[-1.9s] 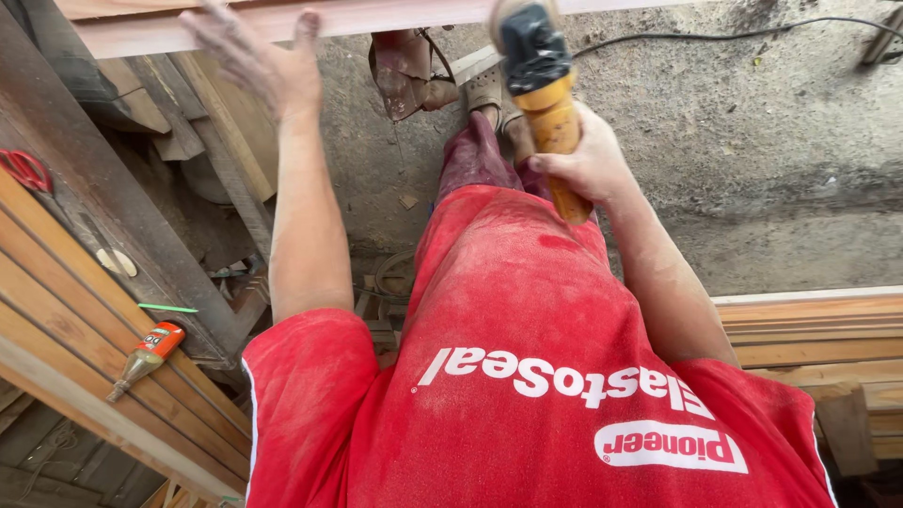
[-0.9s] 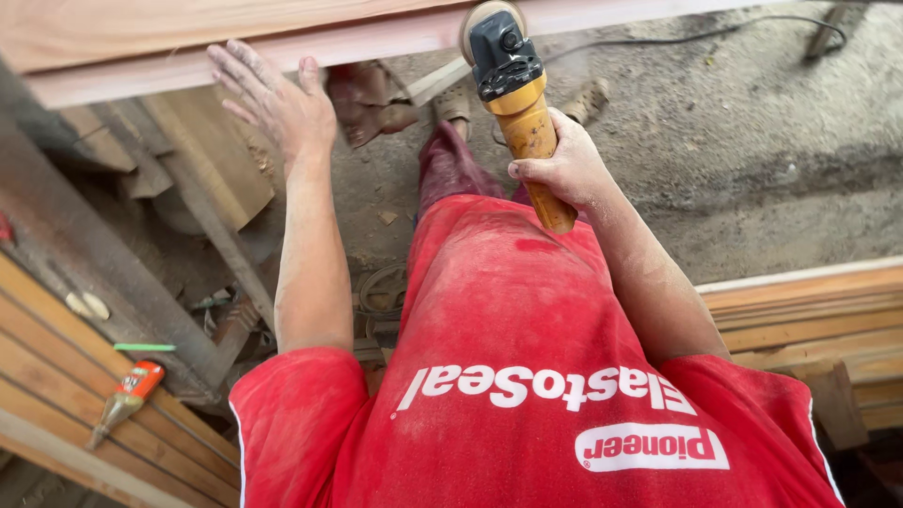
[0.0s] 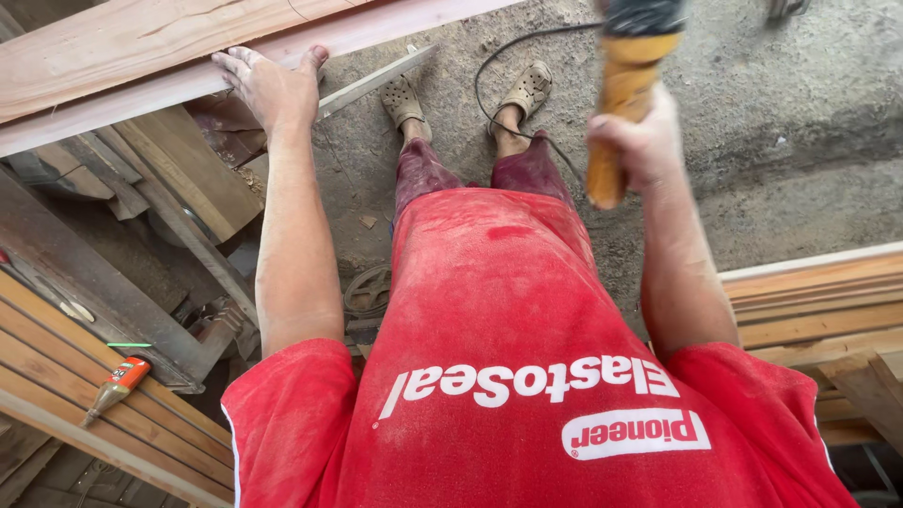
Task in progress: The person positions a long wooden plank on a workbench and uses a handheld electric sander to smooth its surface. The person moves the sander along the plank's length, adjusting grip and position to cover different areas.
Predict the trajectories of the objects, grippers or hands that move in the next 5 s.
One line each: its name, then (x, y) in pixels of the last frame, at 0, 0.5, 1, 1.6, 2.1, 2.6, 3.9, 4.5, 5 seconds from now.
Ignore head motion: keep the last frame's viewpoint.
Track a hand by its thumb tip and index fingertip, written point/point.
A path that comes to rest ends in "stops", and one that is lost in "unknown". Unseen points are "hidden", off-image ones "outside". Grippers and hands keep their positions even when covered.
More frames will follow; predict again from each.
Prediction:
yellow electric sander: (631, 71) (650, 71) (608, 69) (331, 120) (314, 124) (374, 113) (300, 134) (267, 142) (455, 90)
left hand: (323, 49)/(226, 50) (322, 53)/(226, 52) (352, 82)/(296, 74) (344, 149)/(385, 137) (321, 141)/(359, 129) (381, 143)/(417, 141) (302, 158)/(346, 146) (254, 163)/(302, 157) (455, 121)/(484, 126)
right hand: (594, 121)/(609, 80) (622, 119)/(635, 82) (590, 129)/(593, 100) (345, 169)/(346, 138) (318, 166)/(316, 130) (366, 170)/(369, 133) (305, 184)/(306, 141) (268, 182)/(277, 145) (449, 149)/(458, 108)

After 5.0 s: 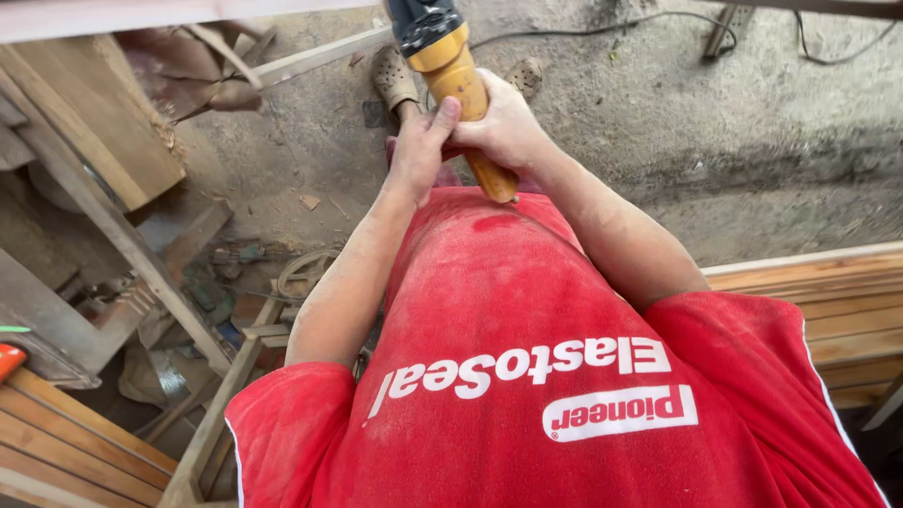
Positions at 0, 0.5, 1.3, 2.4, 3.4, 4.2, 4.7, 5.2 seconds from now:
yellow electric sander: (449, 71) (683, 70) (692, 79) (810, 95) (778, 76) (500, 88) (309, 81) (496, 70)
left hand: (446, 104)/(470, 114) outside (390, 9)/outside outside outside (296, 57)/(242, 32) (286, 154)/(255, 131) (351, 133)/(336, 103)
right hand: (441, 132)/(450, 91) (660, 113)/(664, 81) (664, 117)/(672, 80) (791, 98)/(798, 62) (754, 116)/(756, 82) (495, 145)/(494, 103) (331, 138)/(325, 90) (484, 136)/(488, 94)

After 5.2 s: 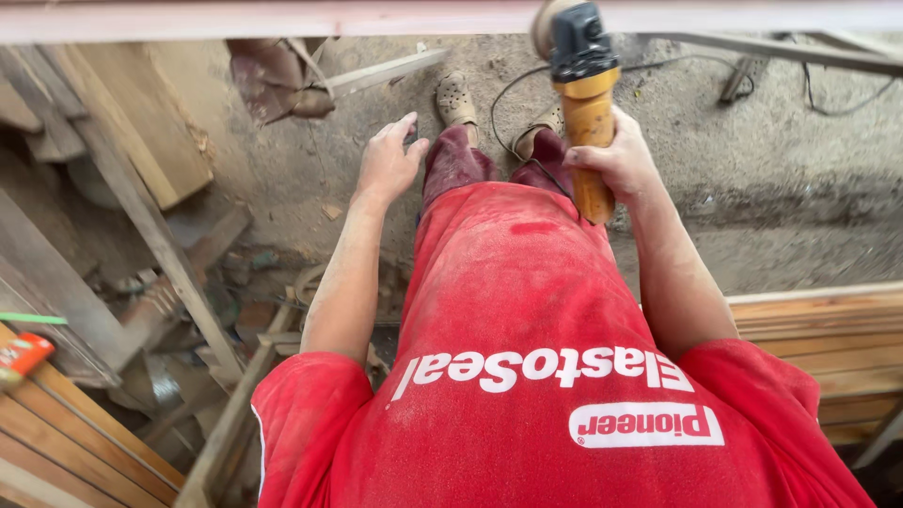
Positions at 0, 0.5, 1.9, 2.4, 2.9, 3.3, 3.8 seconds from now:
yellow electric sander: (586, 99) (859, 156) (781, 274) (774, 288) (754, 293) (774, 271) (836, 249)
long wooden plank: (423, 16) (423, 16) (423, 16) outside outside outside outside
left hand: (427, 146)/(414, 117) (737, 249)/(794, 241) (745, 1)/outside outside outside outside outside
right hand: (569, 156)/(573, 119) (823, 188)/(807, 151) (807, 277)/(787, 256) (802, 293)/(783, 273) (777, 301)/(761, 284) (801, 275)/(783, 255) (867, 247)/(842, 231)

